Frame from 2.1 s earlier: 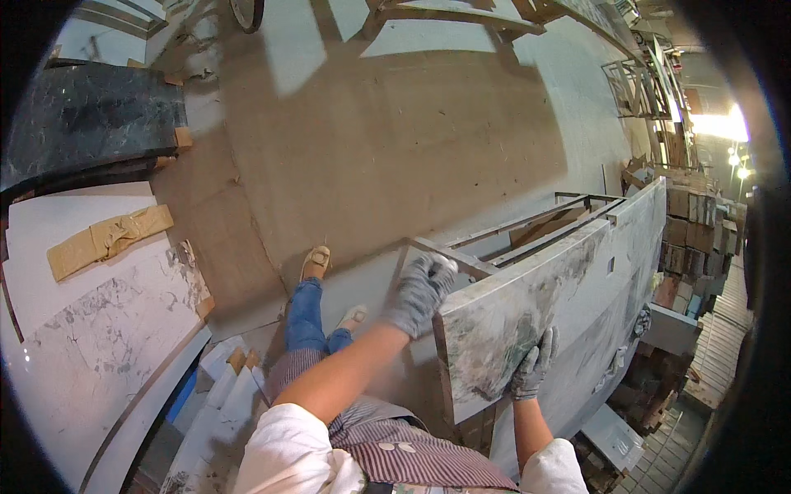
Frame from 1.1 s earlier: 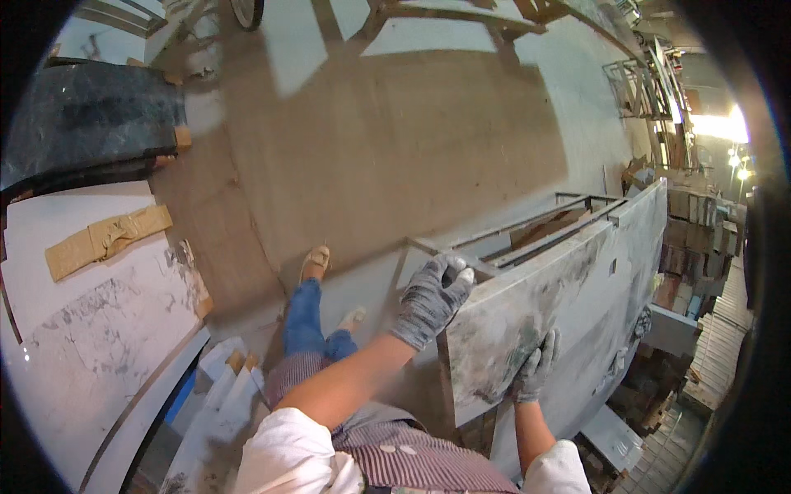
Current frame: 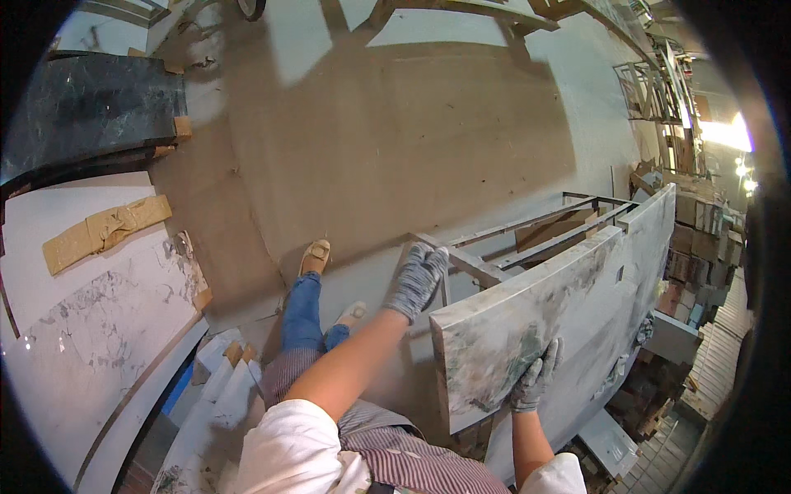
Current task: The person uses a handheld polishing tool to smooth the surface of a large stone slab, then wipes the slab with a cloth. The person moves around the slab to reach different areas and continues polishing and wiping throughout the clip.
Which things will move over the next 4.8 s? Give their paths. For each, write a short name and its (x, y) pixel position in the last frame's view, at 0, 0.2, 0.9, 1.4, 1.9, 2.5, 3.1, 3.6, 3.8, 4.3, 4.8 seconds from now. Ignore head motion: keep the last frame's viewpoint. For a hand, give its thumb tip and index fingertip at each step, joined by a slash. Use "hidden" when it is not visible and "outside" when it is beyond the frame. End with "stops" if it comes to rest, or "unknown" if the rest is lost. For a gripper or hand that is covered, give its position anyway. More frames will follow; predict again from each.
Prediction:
round abrasive polishing pad: (430, 256) (431, 254) (454, 280) (403, 293) (445, 381) (498, 355) (471, 361) (460, 355) (455, 348) (458, 355) (468, 352)
left hand: (441, 255)/(438, 262) (445, 256)/(440, 261) (462, 273)/(450, 272) (403, 267)/(400, 268) (422, 367)/(429, 355) (424, 355)/(431, 344) (454, 361)/(462, 331) stops
right hand: (538, 360)/(553, 341) (538, 360)/(553, 341) (537, 360)/(553, 342) (538, 359)/(554, 340) (473, 384)/(473, 350) (515, 346)/(506, 315) (468, 325)/(475, 319) (459, 325)/(467, 320) (461, 324)/(468, 317) (455, 327)/(464, 319) (465, 319)/(467, 315)

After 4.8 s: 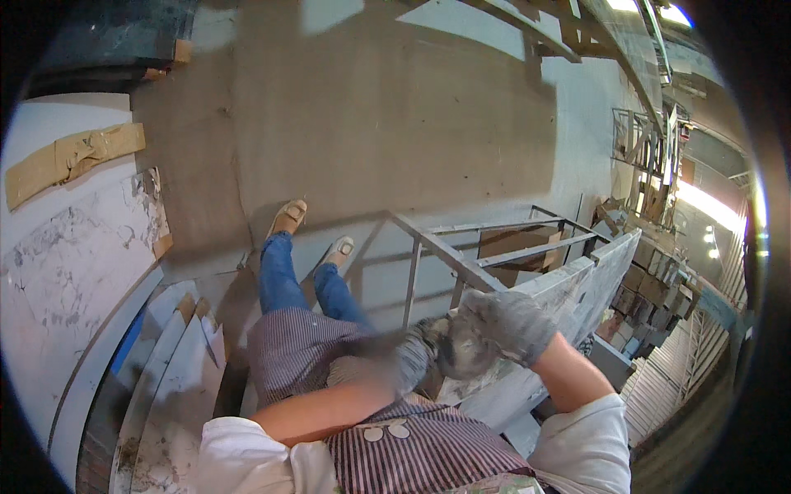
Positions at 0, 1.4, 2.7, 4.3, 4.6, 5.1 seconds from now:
round abrasive polishing pad: (465, 347) (463, 354) (496, 356) (447, 312) (434, 309) (436, 250)
left hand: (443, 351)/(450, 330) (446, 353)/(452, 336) (444, 331)/(443, 314) (464, 318)/(438, 290) (447, 314)/(428, 298) (448, 263)/(424, 244)
right hand: (466, 318)/(467, 314) (467, 323)/(471, 317) (511, 334)/(507, 331) (482, 328)/(510, 311) (480, 329)/(507, 311) unknown

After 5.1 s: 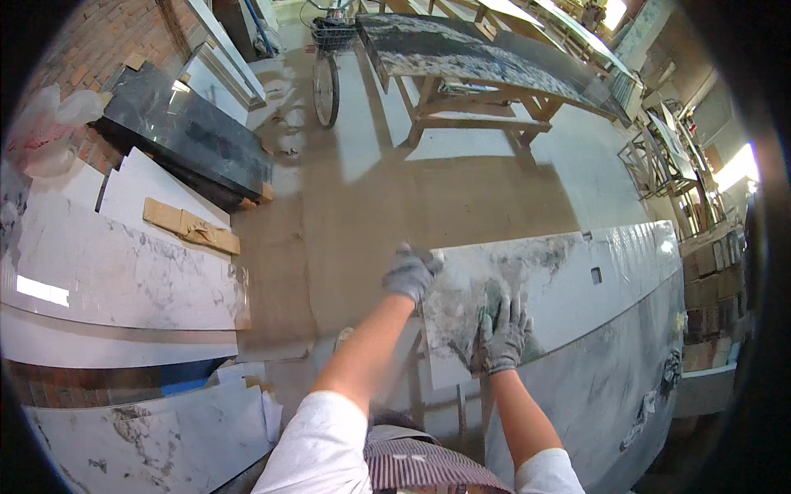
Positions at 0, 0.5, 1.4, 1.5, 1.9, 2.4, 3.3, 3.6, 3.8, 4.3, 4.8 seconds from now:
round abrasive polishing pad: (424, 259) (423, 285) (433, 339) (428, 297) (429, 296) (411, 256) (426, 326) (421, 264) (439, 344) (436, 283) (433, 275)
left hand: (435, 266)/(416, 260) (428, 286)/(418, 283) (424, 315)/(419, 317) (424, 280)/(422, 288) (438, 309)/(427, 297) (427, 254)/(409, 262) (429, 307)/(431, 312) (434, 276)/(424, 276) (442, 335)/(427, 326) (446, 283)/(428, 273) (435, 294)/(431, 289)

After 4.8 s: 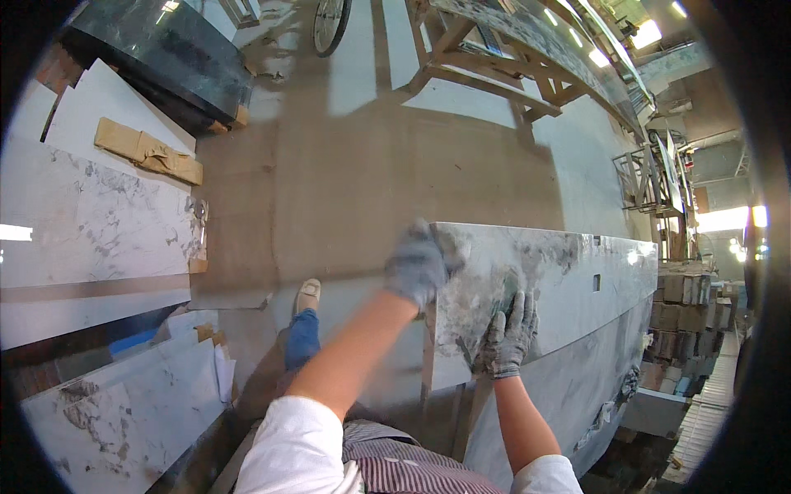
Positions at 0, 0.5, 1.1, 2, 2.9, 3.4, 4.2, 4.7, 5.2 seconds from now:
round abrasive polishing pad: (445, 247) (399, 175) (413, 237) (438, 366) (436, 331) (361, 334) (435, 249) (439, 249) (447, 357)
left hand: (446, 271)/(439, 262) (420, 172)/(390, 175) (301, 323)/(292, 319) (449, 402)/(455, 330) (449, 286)/(471, 283) (470, 280)/(497, 303) (520, 280)/(526, 296) stops
right hand: (497, 316)/(521, 292) (502, 320)/(525, 298) (445, 213)/(440, 197) (459, 343)/(416, 323) (467, 334)/(455, 318) (383, 310)/(382, 350) (454, 245)/(445, 286) (451, 297)/(442, 301) (452, 355)/(444, 355)

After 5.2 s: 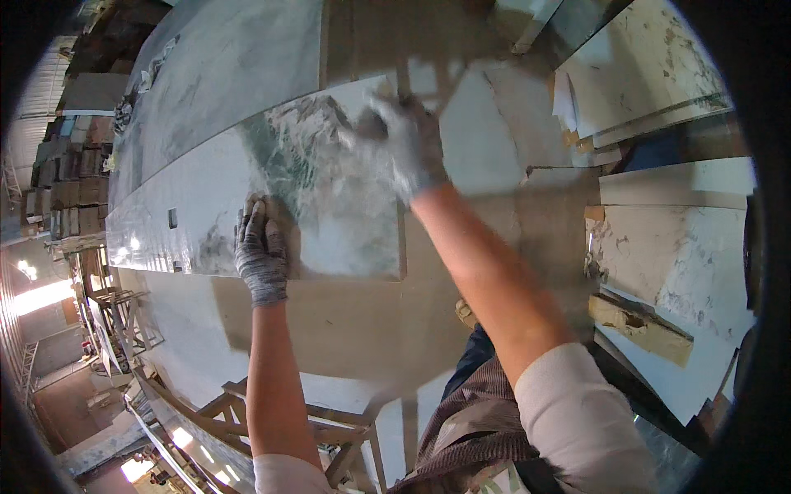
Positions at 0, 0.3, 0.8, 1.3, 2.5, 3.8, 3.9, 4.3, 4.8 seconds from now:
round abrasive polishing pad: (370, 127) (379, 245) (403, 109) (398, 134) (402, 147) (385, 149) (385, 98) (391, 128) (385, 124)
left hand: (268, 223)/(262, 205) (268, 232)/(260, 213) (277, 226)/(267, 205) (277, 229)/(266, 205) (278, 227)/(265, 205) (276, 236)/(264, 214) (281, 231)/(269, 209) stops
right hand: (364, 129)/(371, 129) (363, 200)/(367, 178) (370, 124)/(393, 128) (371, 133)/(395, 148) (376, 161)/(384, 155) (353, 161)/(375, 152) (365, 125)/(385, 124) (364, 145)/(377, 129) (375, 149)/(374, 129)

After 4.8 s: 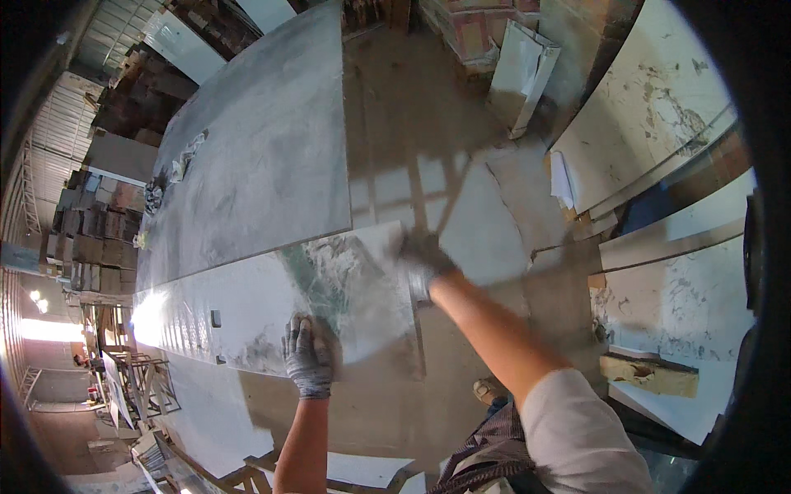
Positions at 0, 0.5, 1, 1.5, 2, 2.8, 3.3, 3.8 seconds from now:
round abrasive polishing pad: (405, 245) (404, 282) (407, 248) (406, 294) (411, 273) (512, 329) (535, 326) (514, 369)
left hand: (321, 339)/(308, 322) (315, 339)/(304, 323) (318, 339)/(306, 324) (318, 340)/(304, 323) (323, 341)/(309, 323) (410, 283)/(381, 249) (429, 320)/(425, 313) (435, 434)/(433, 418)
right hand: (398, 268)/(396, 249) (384, 288)/(398, 278) (395, 268)/(404, 257) (393, 288)/(398, 278) (391, 280)/(391, 265) (487, 322)/(489, 326) (519, 329)/(525, 326) (493, 374)/(503, 358)

